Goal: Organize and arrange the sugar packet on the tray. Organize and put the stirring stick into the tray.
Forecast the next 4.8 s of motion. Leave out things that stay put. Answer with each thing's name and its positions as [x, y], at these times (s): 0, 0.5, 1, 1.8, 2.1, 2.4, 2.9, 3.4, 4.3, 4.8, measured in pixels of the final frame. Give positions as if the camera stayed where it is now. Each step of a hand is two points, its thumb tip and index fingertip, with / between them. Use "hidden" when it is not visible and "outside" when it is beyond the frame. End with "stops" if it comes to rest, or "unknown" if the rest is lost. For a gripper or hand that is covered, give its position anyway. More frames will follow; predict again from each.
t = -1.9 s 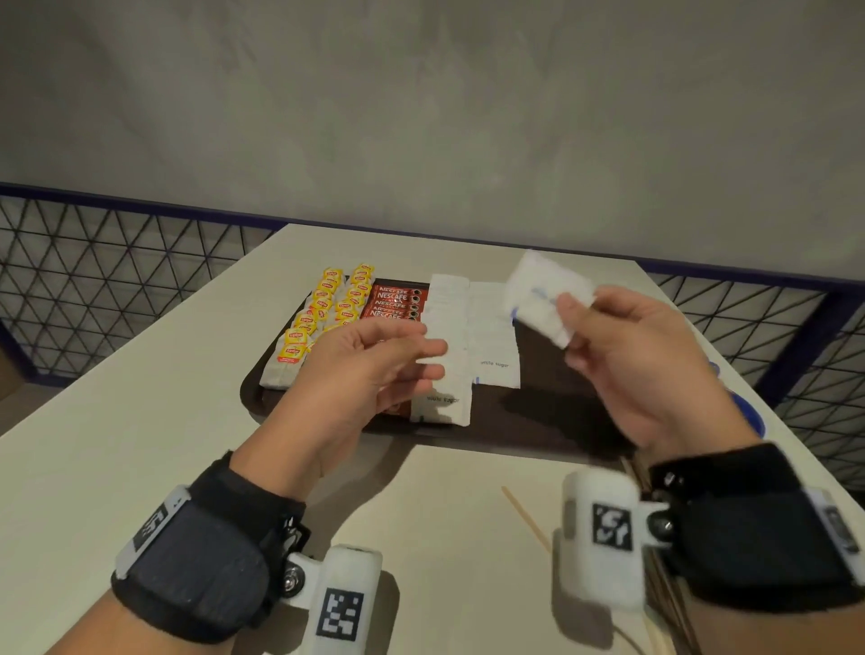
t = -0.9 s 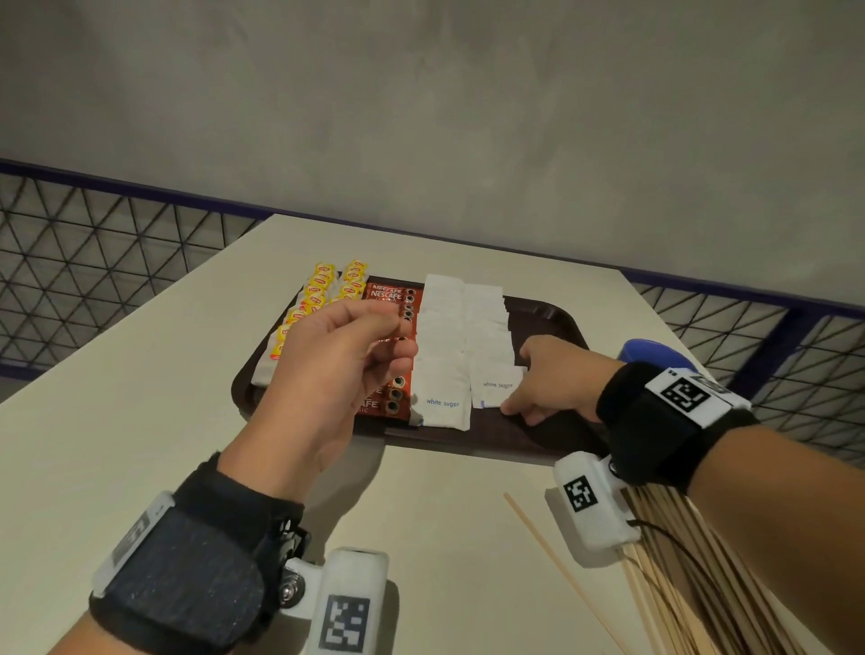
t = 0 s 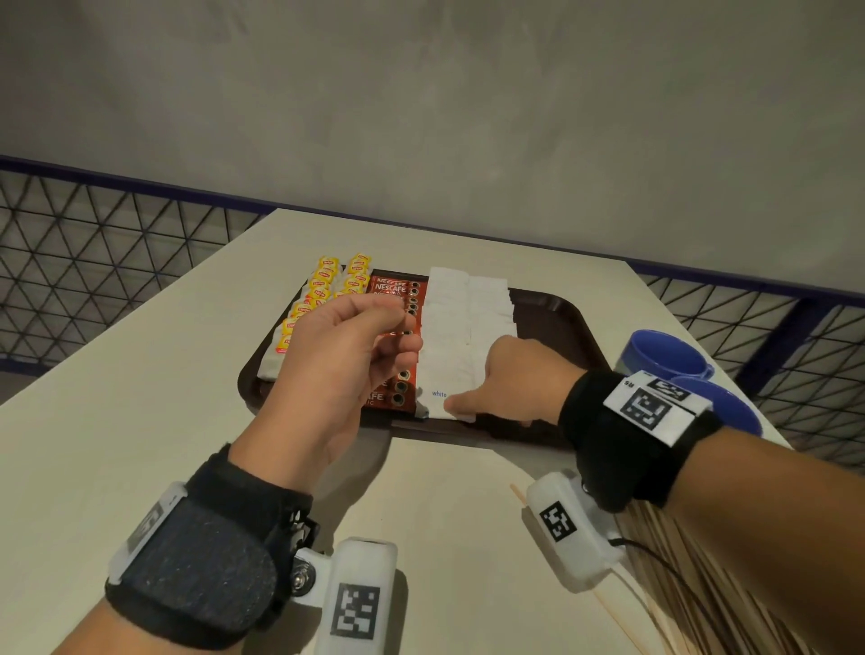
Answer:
white sugar packet: [486, 391] [473, 401] [504, 393] [498, 390] [497, 387] [496, 389] [486, 392] [502, 389] stops
bundle of wooden stirring sticks: [703, 581] [703, 581] [703, 581] [703, 581] [703, 581] [703, 581] [703, 581] [703, 581] outside outside
left hand: [400, 311]/[407, 303] [418, 313]/[423, 313] [445, 399]/[456, 391] [458, 429]/[450, 448] [457, 424]/[446, 441] [459, 422]/[453, 440] [462, 421]/[457, 436] [482, 415]/[472, 416] [625, 632]/[583, 596] outside/[684, 594]
right hand: [447, 399]/[491, 397] [483, 403]/[498, 406] [525, 390]/[534, 408] [497, 403]/[516, 355] [507, 393]/[517, 354] [508, 379]/[516, 360] [508, 392]/[484, 389] [542, 414]/[543, 405] outside/[719, 571] outside/[681, 612]

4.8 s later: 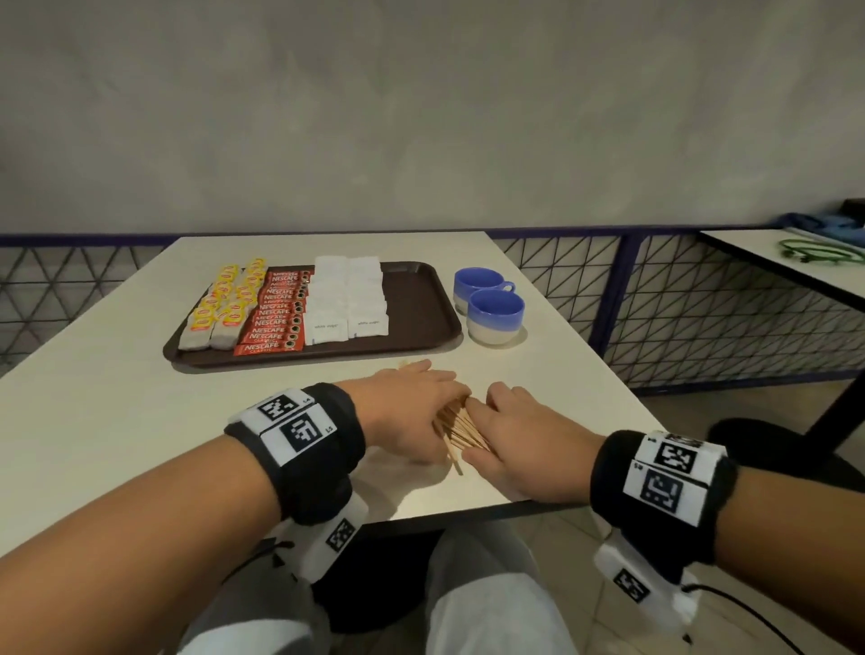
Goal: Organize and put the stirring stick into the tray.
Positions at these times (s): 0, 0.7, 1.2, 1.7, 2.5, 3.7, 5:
bundle of wooden stirring sticks: [459, 425] [402, 409] [409, 400] [403, 400] [393, 377] [247, 266] [324, 273]
left hand: [448, 454]/[468, 402] [386, 427]/[372, 413] [376, 419]/[372, 403] [372, 417]/[368, 414] [398, 416]/[378, 395] [304, 258]/[286, 289] [375, 373]/[366, 332]
right hand: [458, 447]/[464, 409] [407, 427]/[416, 408] [431, 423]/[421, 402] [432, 417]/[430, 407] [420, 384]/[418, 376] [419, 369]/[424, 383] [289, 285]/[296, 289]

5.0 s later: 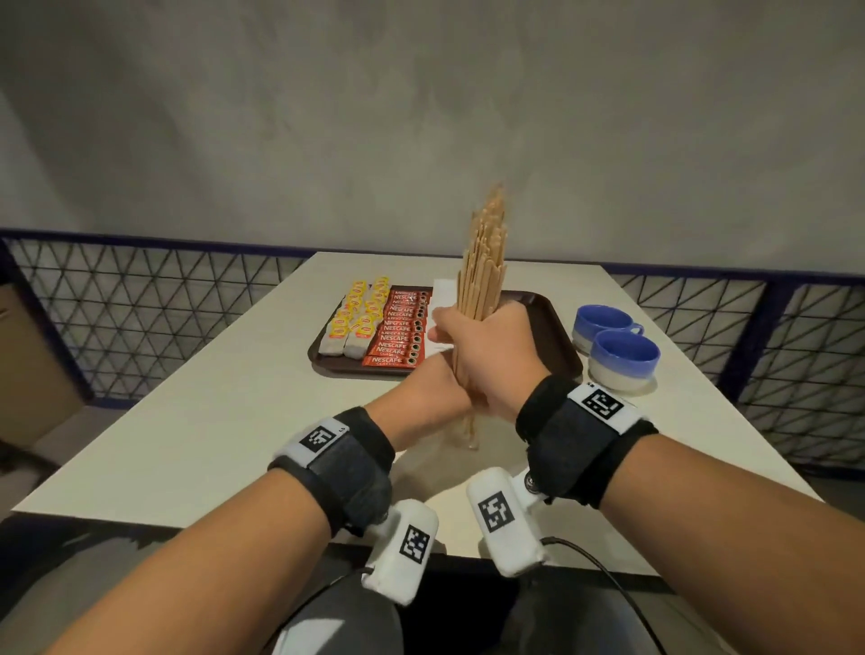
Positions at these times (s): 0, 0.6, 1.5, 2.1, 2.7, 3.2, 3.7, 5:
bundle of wooden stirring sticks: [478, 304] [456, 357] [489, 355] [452, 394] [458, 377] [464, 391] [486, 319] [520, 325]
left hand: [502, 403]/[494, 361] [482, 164]/[489, 152] [508, 248]/[496, 277] [509, 315]/[483, 340] [501, 261]/[497, 279] [515, 331]/[486, 346] [511, 253]/[491, 259] [364, 268]/[381, 275]
right hand: [440, 310]/[447, 315] [410, 369]/[424, 372] [446, 345]/[451, 365] [416, 406]/[423, 414] [417, 420]/[434, 415] [426, 423]/[431, 409] [472, 370]/[482, 360] [512, 309]/[524, 313]

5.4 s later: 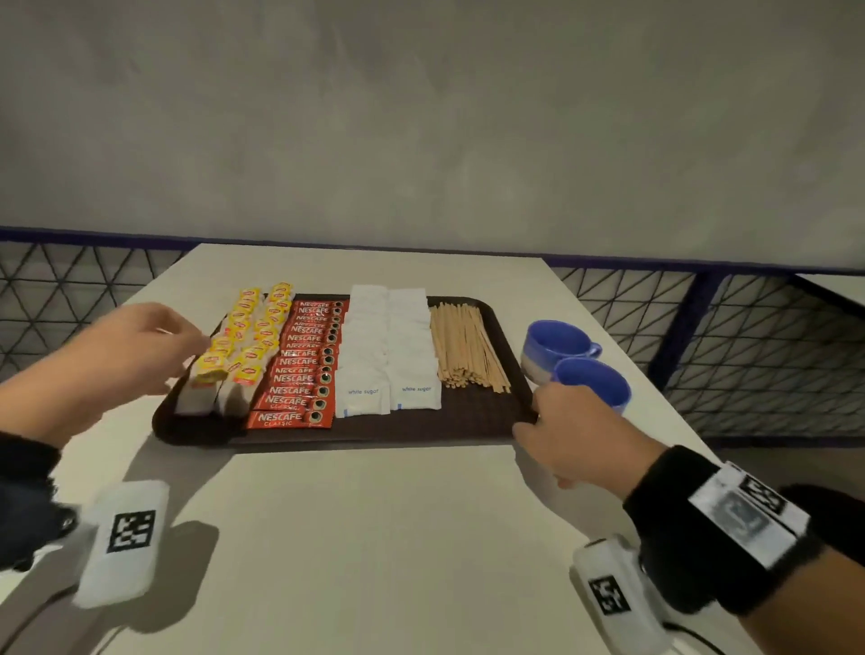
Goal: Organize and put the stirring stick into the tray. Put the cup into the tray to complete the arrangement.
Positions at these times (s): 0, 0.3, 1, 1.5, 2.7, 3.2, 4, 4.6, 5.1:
dark brown tray: [354, 365] [354, 365] [356, 366] [361, 345] [372, 280] stops
blue and white cup: [556, 350] [556, 350] [554, 349] [558, 348] [558, 348] [558, 348] [558, 348] [534, 286] [503, 253]
blue and white cup: [592, 388] [592, 388] [573, 402] [594, 374] [594, 374] [594, 374] [569, 385] [540, 331] [515, 284]
left hand: [209, 343]/[203, 345] [145, 416]/[155, 402] [153, 430]/[167, 427] [184, 373]/[190, 376] [250, 309]/[249, 308] [250, 285]/[240, 266] [594, 413]/[605, 401] [537, 334]/[539, 336] [507, 292]/[517, 283]
right hand: [524, 441]/[532, 438] [574, 425]/[575, 439] [573, 369]/[568, 354] [447, 400]/[439, 399] [447, 304]/[443, 307] [459, 300]/[456, 296] [650, 353]/[614, 339] [556, 307]/[551, 310] [526, 269]/[520, 268]

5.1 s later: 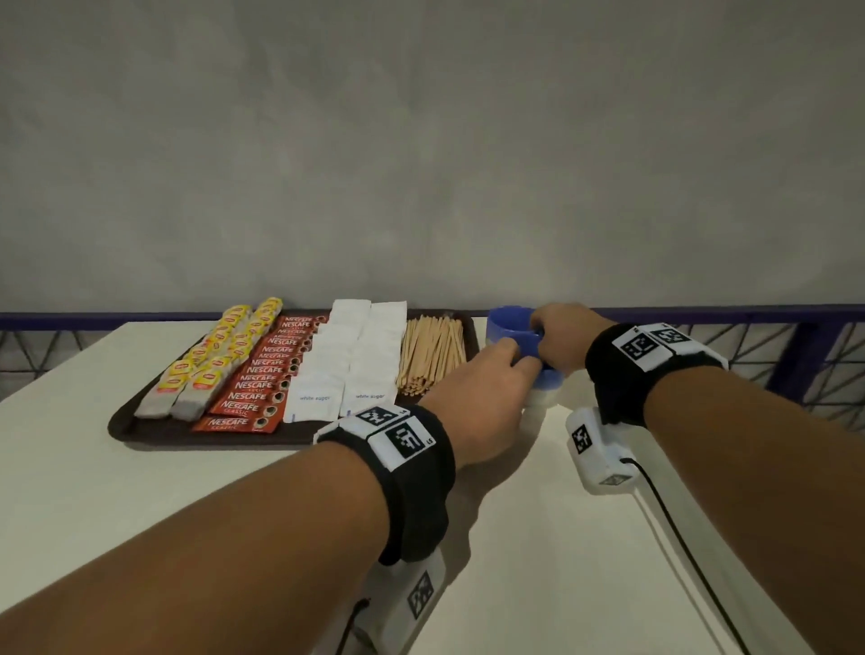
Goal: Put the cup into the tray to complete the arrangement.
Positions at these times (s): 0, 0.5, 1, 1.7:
blue and white cup: [532, 367] [524, 356] stops
left hand: [516, 397]/[531, 379] [514, 411]/[515, 341] [517, 415]/[510, 342] [528, 430]/[526, 346]
right hand: [546, 348]/[539, 345] [529, 339]/[525, 329] [561, 306]/[547, 298] [525, 324]/[515, 324]

